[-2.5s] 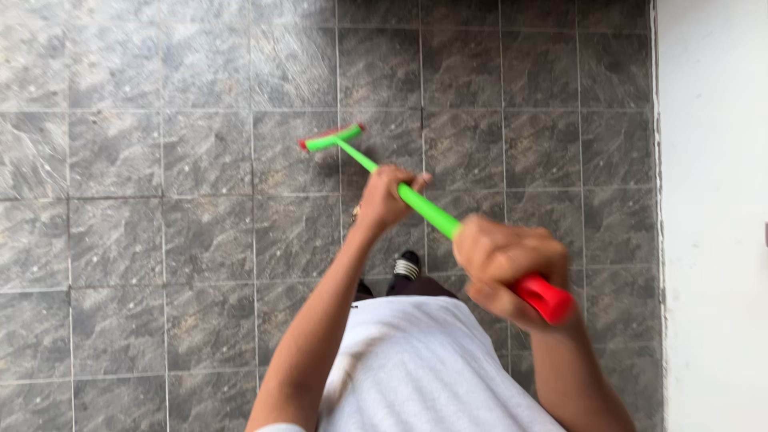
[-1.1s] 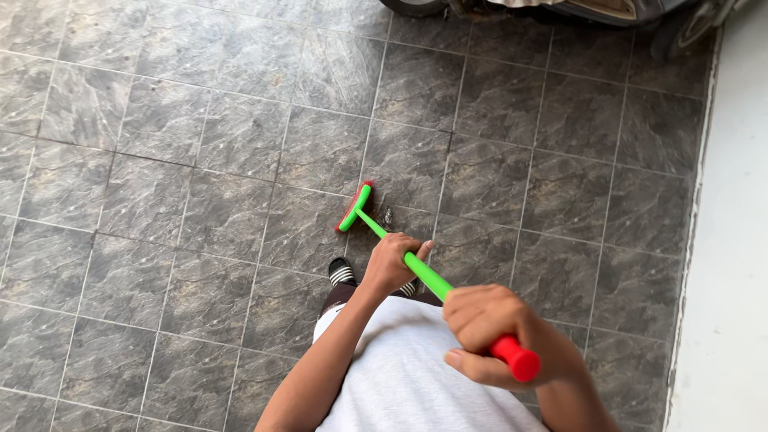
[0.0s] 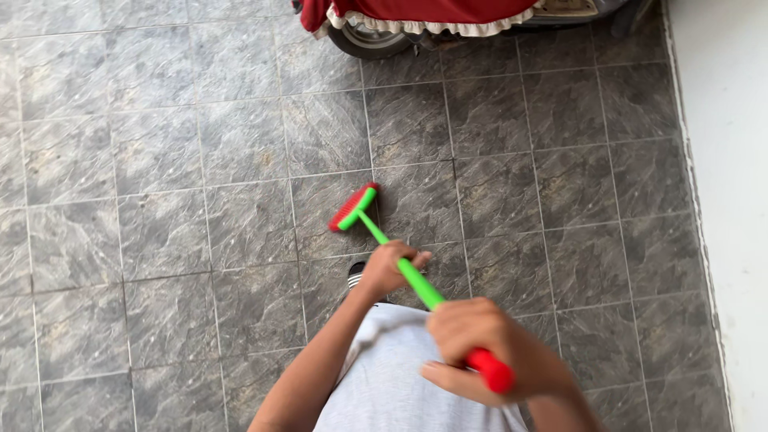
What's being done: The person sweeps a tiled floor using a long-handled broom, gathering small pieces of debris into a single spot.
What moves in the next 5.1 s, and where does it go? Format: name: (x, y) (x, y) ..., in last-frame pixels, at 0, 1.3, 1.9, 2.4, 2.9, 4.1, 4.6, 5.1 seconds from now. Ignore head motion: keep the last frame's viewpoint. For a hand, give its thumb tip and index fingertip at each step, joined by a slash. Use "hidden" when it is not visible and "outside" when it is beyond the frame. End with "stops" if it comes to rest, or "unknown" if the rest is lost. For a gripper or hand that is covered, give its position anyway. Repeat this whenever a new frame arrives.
green broom with red bristles: (404, 266) (430, 245) (393, 171) (453, 259) (429, 151) (458, 54) (434, 8) (501, 19)
left hand: (427, 256)/(408, 264) (451, 254)/(432, 260) (405, 181)/(397, 167) (470, 276)/(447, 278) (437, 167)/(419, 172) (457, 87)/(439, 94) (445, 48)/(426, 55) (504, 78)/(485, 85)
right hand: (433, 374)/(480, 369) (450, 334)/(495, 346) (391, 228)/(406, 242) (467, 325)/(485, 344) (450, 223)/(485, 236) (490, 82)/(535, 86) (435, 3)/(471, 14) outside

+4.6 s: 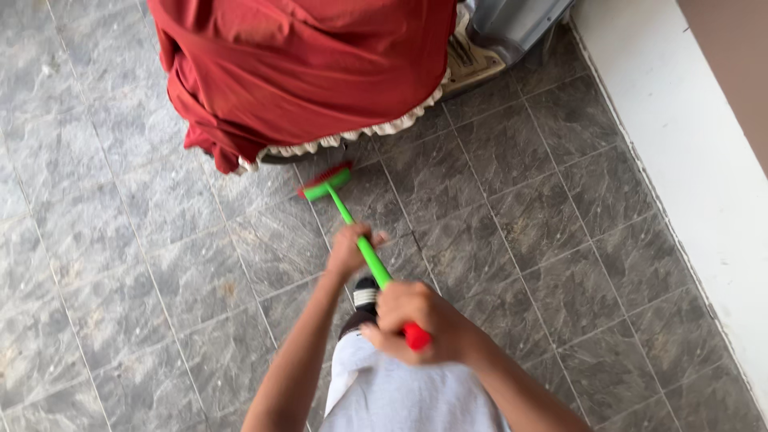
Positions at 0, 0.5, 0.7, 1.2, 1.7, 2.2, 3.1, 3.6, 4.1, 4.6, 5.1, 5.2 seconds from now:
green broom with red bristles: (364, 245) (440, 263) (441, 228) (457, 265) (496, 273) (495, 278) outside outside outside outside outside outside
left hand: (385, 236)/(367, 243) (457, 266)/(440, 271) (449, 235)/(450, 231) (468, 274)/(454, 273) (497, 284)/(482, 277) (500, 263)/(478, 265) (503, 396)/(483, 402) outside outside outside outside outside
right hand: (368, 334)/(413, 336) (464, 372)/(512, 381) (448, 319)/(482, 339) (487, 346)/(532, 367) (533, 385)/(579, 415) (528, 359)/(568, 378) outside outside outside outside outside outside

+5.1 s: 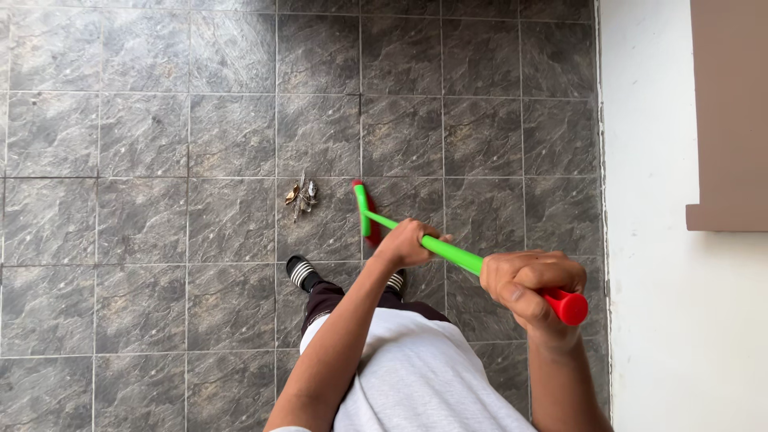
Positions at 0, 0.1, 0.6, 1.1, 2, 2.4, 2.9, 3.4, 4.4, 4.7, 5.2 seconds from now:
green broom with red bristles: (428, 242) (423, 243) (457, 244) (422, 237) (251, 199) (272, 216) (213, 169) (224, 177) (187, 88) (165, 61) (129, 27)
left hand: (451, 243)/(437, 250) (445, 242)/(426, 248) (485, 244)/(471, 244) (454, 232)/(439, 236) (287, 184)/(282, 187) (323, 203)/(313, 215) (263, 160)/(253, 170) (286, 166)/(282, 183) (255, 97)/(247, 116) (245, 83)/(235, 99) (226, 76)/(222, 84)
right hand: (506, 295)/(525, 313) (509, 286)/(534, 310) (479, 308)/(506, 325) (447, 329)/(477, 337) (255, 243)/(271, 250) (268, 272)/(302, 278) (216, 238)/(246, 238) (212, 230)/(251, 211) (142, 97)/(186, 71) (87, 64)/(144, 40) outside

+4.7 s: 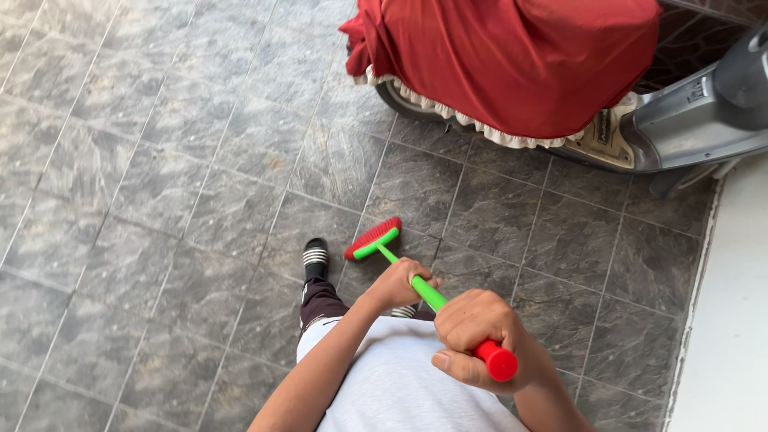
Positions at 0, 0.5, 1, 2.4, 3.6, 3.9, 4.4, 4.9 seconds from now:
green broom with red bristles: (419, 283) (408, 256) (303, 151) (444, 250) (497, 235) (502, 262) (516, 278) (508, 311)
left hand: (441, 283)/(422, 288) (431, 275)/(420, 275) (332, 161)/(322, 168) (442, 288)/(437, 284) (499, 251)/(473, 251) (507, 275)/(480, 279) (520, 268)/(498, 268) (514, 297)/(487, 298)
right hand: (442, 363)/(490, 357) (435, 312)/(462, 322) (335, 177)/(336, 195) (430, 301)/(456, 338) (565, 233)/(554, 261) (557, 313)/(598, 343) (518, 322)/(547, 356) (550, 351)/(563, 378)

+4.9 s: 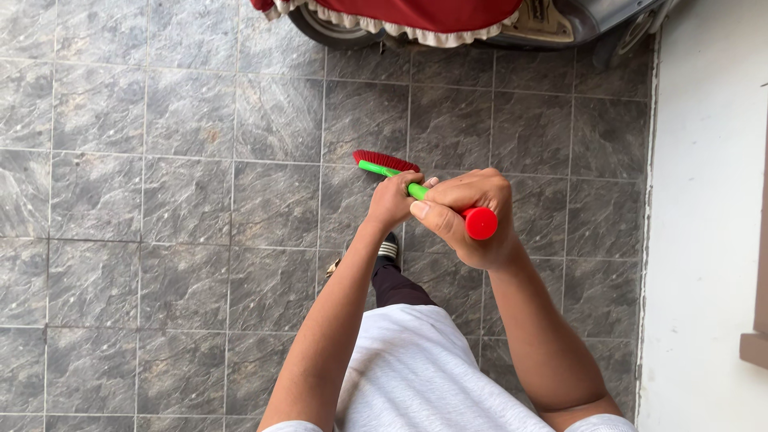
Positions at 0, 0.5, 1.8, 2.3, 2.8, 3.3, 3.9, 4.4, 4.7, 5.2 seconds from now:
green broom with red bristles: (415, 191) (390, 260) (413, 346) (349, 348) (267, 348) (314, 360) (281, 317) (235, 264) (178, 227) (231, 275)
left hand: (437, 182)/(415, 192) (418, 237)/(405, 235) (441, 322)/(431, 321) (387, 312)/(377, 317) (303, 312)/(288, 325) (353, 321)/(343, 331) (317, 283)/(309, 284) (280, 240)/(272, 249) (224, 208)/(213, 215) (297, 280)/(290, 279)
right hand: (424, 204)/(448, 229) (386, 315)/(431, 332) outside outside (286, 426)/outside outside (271, 412)/(300, 423) (250, 359)/(264, 373) (159, 291)/(171, 300) (154, 345)/(166, 384)

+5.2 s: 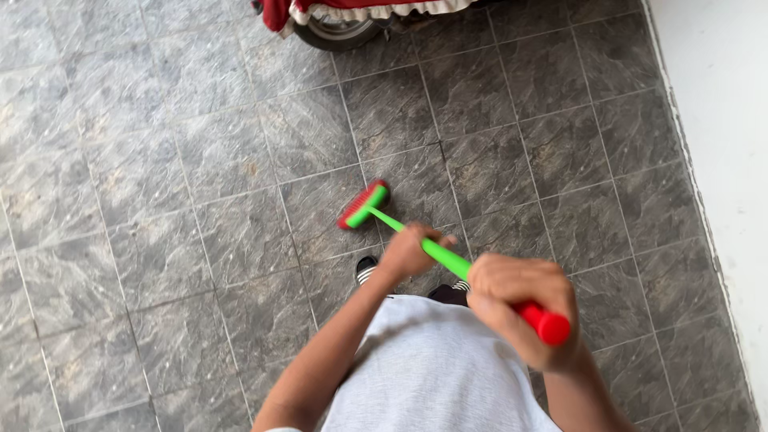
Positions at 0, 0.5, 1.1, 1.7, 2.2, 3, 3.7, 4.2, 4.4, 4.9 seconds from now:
green broom with red bristles: (430, 247) (397, 206) (367, 170) (481, 266) (461, 190) (502, 263) (419, 219) (473, 272) (477, 278) (376, 202)
left hand: (455, 242)/(439, 247) (416, 214)/(405, 213) (386, 180)/(370, 180) (491, 278)/(467, 281) (465, 190)/(449, 195) (506, 267)/(486, 273) (426, 205)/(406, 220) (486, 270)/(465, 279) (488, 274)/(471, 281) (389, 191)/(378, 203)
right hand: (481, 298)/(509, 324) (461, 279)/(485, 295) (384, 220)/(410, 236) (579, 390)/(586, 400) (475, 274)/(520, 294) (581, 329)/(638, 356) (493, 281)/(520, 299) (544, 397)/(604, 384) (575, 420)/(638, 403) (462, 272)/(451, 281)

